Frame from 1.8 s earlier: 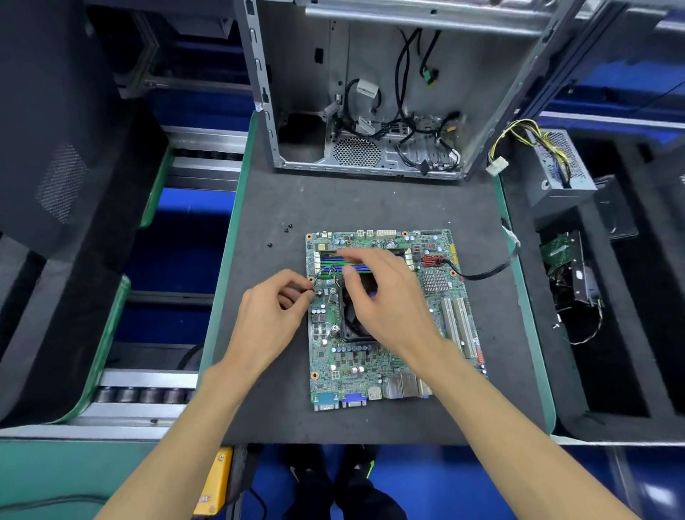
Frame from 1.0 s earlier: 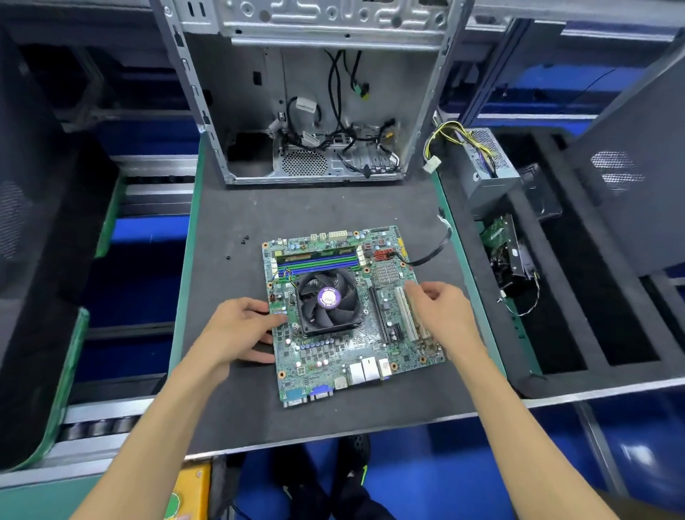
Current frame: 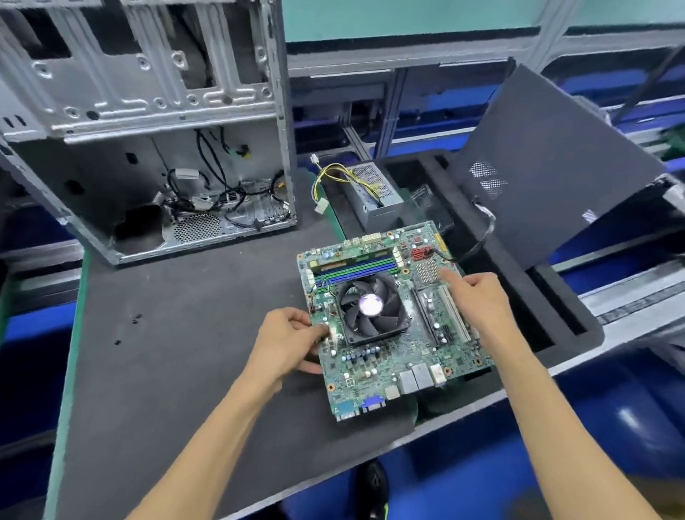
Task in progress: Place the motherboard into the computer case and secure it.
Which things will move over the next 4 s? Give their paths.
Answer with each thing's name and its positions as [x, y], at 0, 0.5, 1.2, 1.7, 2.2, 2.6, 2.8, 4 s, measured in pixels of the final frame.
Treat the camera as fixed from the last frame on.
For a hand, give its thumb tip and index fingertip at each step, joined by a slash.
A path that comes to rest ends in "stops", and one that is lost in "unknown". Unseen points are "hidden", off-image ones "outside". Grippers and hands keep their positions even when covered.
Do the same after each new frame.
green motherboard with CPU fan: [391, 318] [451, 297] [450, 297] [440, 286] stops
open metal computer case: [161, 129] [161, 129] [161, 129] [161, 129] [161, 129] [161, 129] [161, 129] [161, 181]
left hand: [327, 328]/[314, 327] [396, 301]/[386, 303] [397, 300]/[381, 297] [366, 275]/[362, 275] [228, 245]/[228, 242] [89, 210]/[45, 207] [69, 186]/outside outside
right hand: [441, 266]/[472, 290] [486, 262]/[501, 275] [489, 268]/[494, 276] [490, 234]/[488, 240] [320, 209]/[321, 211] [272, 180]/[299, 167] [272, 157]/[310, 125] [312, 174]/[305, 172]

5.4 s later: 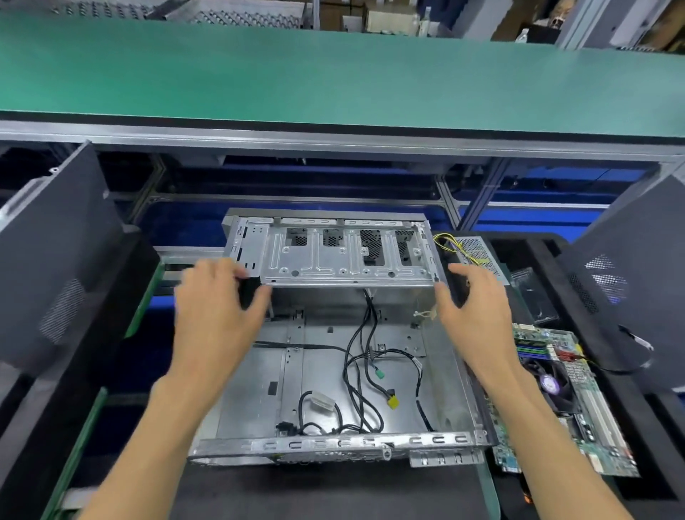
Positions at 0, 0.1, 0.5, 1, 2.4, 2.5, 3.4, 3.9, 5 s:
open metal computer case: [340, 338] [327, 329] stops
loose black power cable: [369, 397] [369, 397] [365, 384] [358, 364] [475, 214] [484, 212] [528, 228] [600, 284] [550, 292]
left hand: [266, 286]/[247, 280] [324, 308]/[309, 313] [372, 348]/[361, 333] [340, 307]/[339, 317] [422, 285]/[428, 261] [423, 287]/[420, 248] [489, 226]/[492, 224] [573, 248]/[565, 254] [510, 285]/[505, 280]
right hand: [439, 283]/[449, 268] [424, 277]/[417, 280] [384, 365]/[374, 322] [369, 324]/[373, 330] [497, 167]/[501, 175] [506, 159]/[510, 166] [545, 200]/[498, 204] [576, 287]/[565, 273] [563, 285]/[562, 287]

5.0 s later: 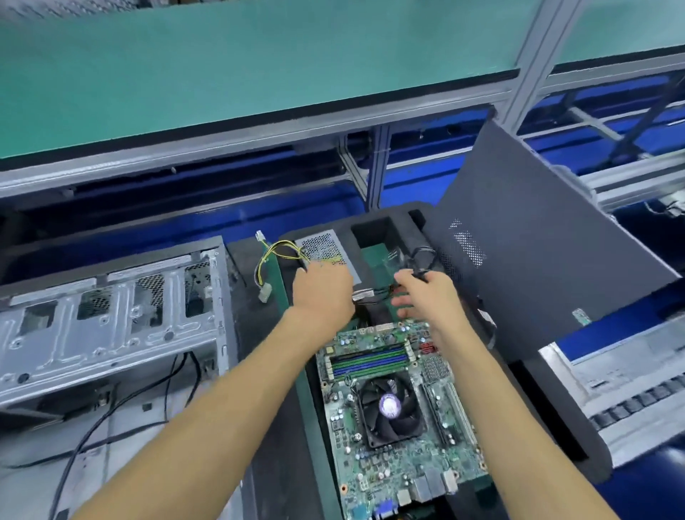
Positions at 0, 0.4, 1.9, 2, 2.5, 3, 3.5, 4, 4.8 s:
loose black power cable: [385, 287] [375, 291] [269, 350] stops
black cable bundle with yellow, green and orange connectors: [150, 391] [150, 391] [150, 391] [158, 415] [126, 392] [87, 400] [138, 347] [142, 339] [135, 335]
left hand: [339, 294]/[336, 287] [344, 306]/[333, 304] [82, 428]/[74, 439] [100, 430]/[108, 419] [66, 405]/[87, 413] [35, 416]/[46, 412] [82, 440]/[102, 453] [106, 426]/[126, 415] [126, 440]/[159, 430]
right hand: [397, 276]/[399, 277] [388, 286]/[398, 279] [156, 394]/[156, 414] [164, 418]/[184, 412] [136, 395]/[125, 399] [82, 402]/[69, 393] [104, 352]/[107, 363] [101, 352]/[102, 358] [98, 356]/[113, 364]

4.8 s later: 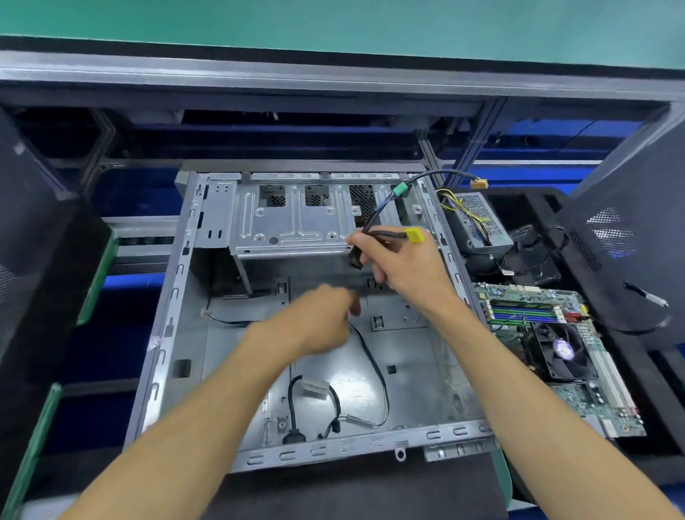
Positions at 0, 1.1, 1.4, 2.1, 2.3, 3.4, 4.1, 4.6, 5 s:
black cable bundle with yellow, green and orange connectors: [369, 228] [373, 232] [376, 229] [379, 230] [379, 231] [376, 232] [375, 229] [377, 227] [367, 246]
left hand: [344, 316]/[364, 318] [339, 242]/[367, 224] [330, 233]/[340, 225] [371, 271]/[382, 266] [361, 268]/[369, 278] [345, 182]/[356, 208] [372, 278]/[390, 272] [365, 276]/[375, 284] [311, 198]/[323, 214]
right hand: [356, 234]/[356, 246] [354, 250]/[352, 250] [359, 241]/[358, 240] [363, 238]/[359, 248] [362, 242]/[363, 242] [356, 245]/[363, 249] [361, 237]/[360, 246] [361, 235]/[358, 246] [352, 256]/[353, 260]

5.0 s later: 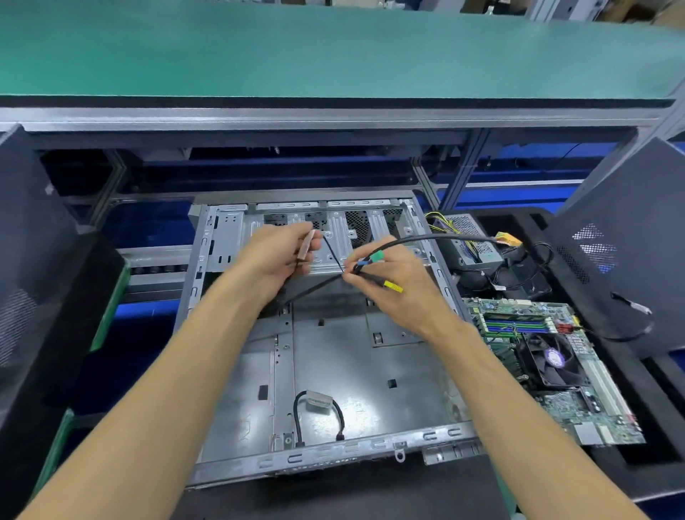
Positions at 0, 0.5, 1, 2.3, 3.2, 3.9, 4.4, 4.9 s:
black cable bundle with yellow, green and orange connectors: [362, 265] [368, 249] [377, 251] [375, 247] [374, 252] [368, 274] [372, 269] [372, 237]
left hand: [311, 224]/[322, 238] [309, 217]/[321, 227] [374, 290]/[383, 284] [329, 292]/[326, 314] [313, 238]/[323, 231] [327, 234]/[321, 225] [318, 243]/[333, 232] [372, 214]/[380, 185]
right hand: [349, 275]/[350, 278] [353, 260]/[360, 263] [362, 256]/[364, 273] [356, 256]/[359, 272] [355, 259]/[354, 264] [357, 292]/[354, 268] [370, 278]/[372, 264] [361, 228]/[364, 242]

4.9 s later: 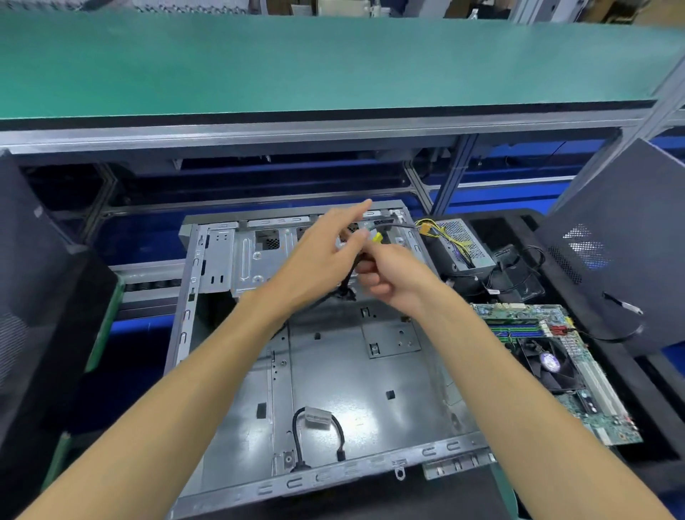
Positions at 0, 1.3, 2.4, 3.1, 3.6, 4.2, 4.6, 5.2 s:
green motherboard with CPU fan: [551, 370] [551, 370] [551, 370] [551, 370] [551, 380] [597, 361] [605, 319] [491, 364]
black cable bundle with yellow, green and orange connectors: [364, 252] [392, 273] [392, 273] [392, 273] [392, 273] [392, 273] [392, 273] hidden
left hand: [363, 229]/[370, 199] [346, 214]/[371, 204] [406, 281]/[431, 276] [577, 316]/[533, 314] [533, 355]/[484, 378] [582, 334]/[535, 355] [608, 283]/[511, 304] [449, 324]/[361, 388]
right hand: [353, 241]/[356, 256] [413, 236]/[413, 240] [465, 262]/[454, 272] [630, 332]/[624, 336] [584, 366]/[601, 365] [631, 343]/[636, 345] [681, 289]/[647, 295] [541, 296]/[541, 328]

